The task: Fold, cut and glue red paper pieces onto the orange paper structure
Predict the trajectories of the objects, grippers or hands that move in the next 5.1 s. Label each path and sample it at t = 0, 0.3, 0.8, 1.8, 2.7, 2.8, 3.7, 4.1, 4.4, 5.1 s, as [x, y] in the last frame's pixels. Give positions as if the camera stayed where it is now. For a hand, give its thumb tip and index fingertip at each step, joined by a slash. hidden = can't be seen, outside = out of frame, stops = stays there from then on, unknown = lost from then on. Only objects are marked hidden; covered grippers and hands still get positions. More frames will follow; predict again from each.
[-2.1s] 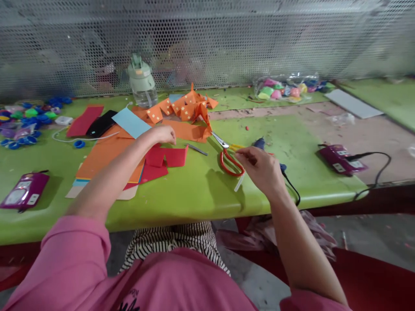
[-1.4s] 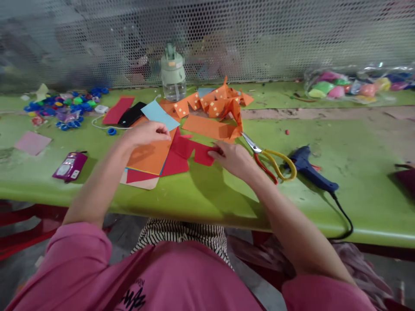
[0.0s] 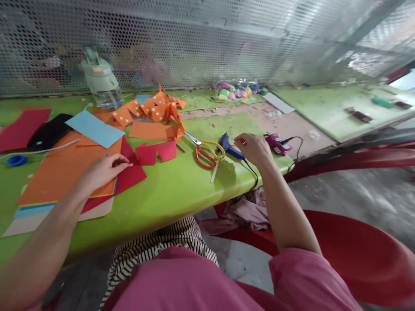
scissors with red and yellow handles: [204, 149] [204, 149] [204, 149] [204, 149] [204, 149] [204, 149] [204, 149] [203, 147] [201, 137] [142, 176]
left hand: [128, 164]/[128, 165] [124, 163]/[128, 164] [130, 163]/[128, 164] [128, 162]/[129, 160] [135, 159]/[135, 162] [135, 159]/[135, 162] [137, 161]/[135, 164] [136, 161]/[134, 162] [131, 154]/[127, 153] [114, 135]/[114, 143]
right hand: [235, 142]/[232, 142] [231, 153]/[229, 139] unknown

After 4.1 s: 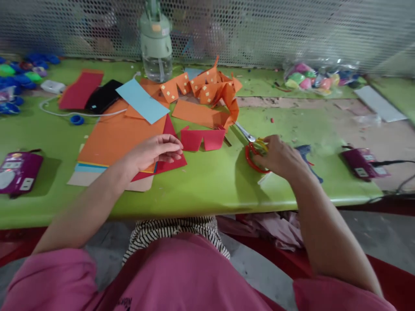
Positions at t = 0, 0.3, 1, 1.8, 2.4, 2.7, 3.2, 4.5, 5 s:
scissors with red and yellow handles: [255, 147] [268, 136] [194, 169] [194, 168] [195, 168] [196, 168] [220, 159] [247, 137] [247, 137]
blue hot glue gun: [306, 159] [306, 159] [306, 159] [306, 159] [306, 159] [306, 159] [306, 159] [295, 158] [323, 144]
left hand: [182, 147]/[178, 148] [179, 140]/[175, 137] [167, 114]/[166, 123] [164, 113]/[161, 122] [170, 117]/[165, 126] [173, 121]/[168, 130] [171, 126]/[168, 131] [171, 152]/[166, 153] [165, 146]/[165, 147]
right hand: [252, 155]/[262, 144] [254, 143]/[271, 133] [192, 178]/[189, 168] [194, 177]/[190, 167] unknown

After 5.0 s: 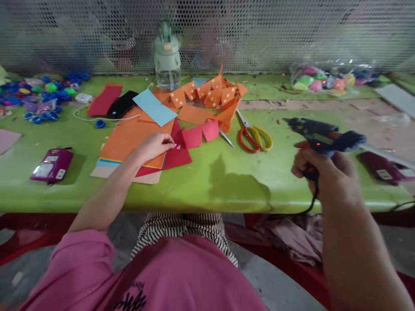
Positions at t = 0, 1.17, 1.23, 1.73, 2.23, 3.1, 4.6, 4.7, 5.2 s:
blue hot glue gun: [321, 138] [215, 143] [215, 142] [213, 143] [213, 143] hidden [268, 148] stops
left hand: [174, 145]/[173, 147] [186, 137]/[189, 132] [186, 137]/[189, 132] [187, 139]/[191, 133] [187, 139]/[191, 134] [184, 139]/[189, 133] [159, 123]/[166, 123] [159, 123]/[165, 122] [158, 121]/[164, 125]
right hand: [296, 149]/[299, 148] [208, 150]/[210, 154] [208, 149]/[210, 154] [205, 150]/[210, 158] [206, 151]/[214, 160] unknown

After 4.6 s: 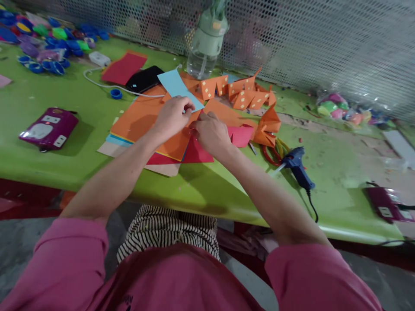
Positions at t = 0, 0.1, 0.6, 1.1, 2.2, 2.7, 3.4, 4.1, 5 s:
notched red paper strip: [239, 136] [239, 136] [239, 136] [239, 136] [239, 136] [239, 136] [239, 136] [239, 136] [225, 139]
tiny pink paper square: hidden hidden hidden hidden hidden [210, 149] [210, 149] [212, 134] [217, 129]
left hand: [187, 110]/[193, 112] [186, 110]/[193, 110] [186, 108]/[191, 114] [196, 106]/[186, 117] [187, 133]/[188, 132] [189, 130]/[189, 131] [190, 128]/[189, 132] [216, 130]/[210, 133] [214, 134]/[216, 122]
right hand: [194, 129]/[191, 130] [194, 128]/[191, 131] [203, 128]/[199, 126] [194, 129]/[191, 131] [210, 139]/[209, 140] [211, 153]/[211, 156] [211, 150]/[212, 154] [214, 136]/[214, 135] [224, 129]/[224, 132]

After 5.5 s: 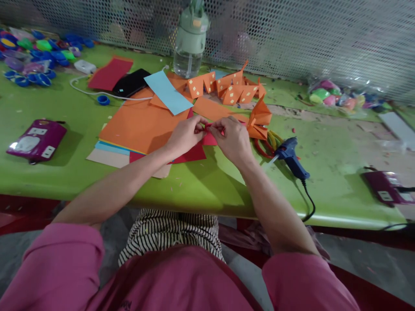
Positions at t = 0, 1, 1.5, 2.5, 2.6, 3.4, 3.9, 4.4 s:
notched red paper strip: [213, 135] [215, 133] [216, 131] [220, 130] [220, 131] [222, 128] stops
blue hot glue gun: [289, 155] [289, 155] [289, 155] [339, 142] [281, 148] [236, 143] stops
left hand: [204, 133]/[208, 126] [198, 129]/[203, 119] [189, 141]/[187, 140] [203, 135]/[197, 134] [201, 135]/[197, 136] stops
right hand: [210, 128]/[212, 130] [222, 125]/[227, 129] [208, 132]/[214, 135] [312, 149]/[300, 148] [269, 152]/[260, 158] [227, 148]/[226, 158] [225, 148]/[229, 162] [223, 150]/[229, 163]

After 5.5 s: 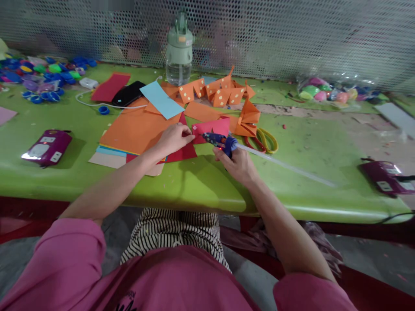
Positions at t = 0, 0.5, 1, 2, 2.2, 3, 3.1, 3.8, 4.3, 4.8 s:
blue hot glue gun: [221, 143] [279, 145] [279, 149] [278, 153] stops
left hand: [193, 136]/[191, 138] [192, 135]/[191, 138] [180, 141]/[178, 139] [174, 133]/[173, 134] [176, 133]/[175, 135] [179, 133]/[178, 134] [182, 132]/[181, 133] [196, 135]/[197, 135] [199, 138]/[198, 141] [199, 135]/[197, 138]
right hand: [214, 147]/[221, 160] [268, 152]/[284, 150] [272, 157]/[281, 151] [180, 151]/[181, 150] [180, 164]/[182, 158] [190, 149]/[191, 151] [196, 141]/[200, 143] [198, 132]/[210, 132] [200, 132]/[211, 133] [201, 133]/[204, 138]

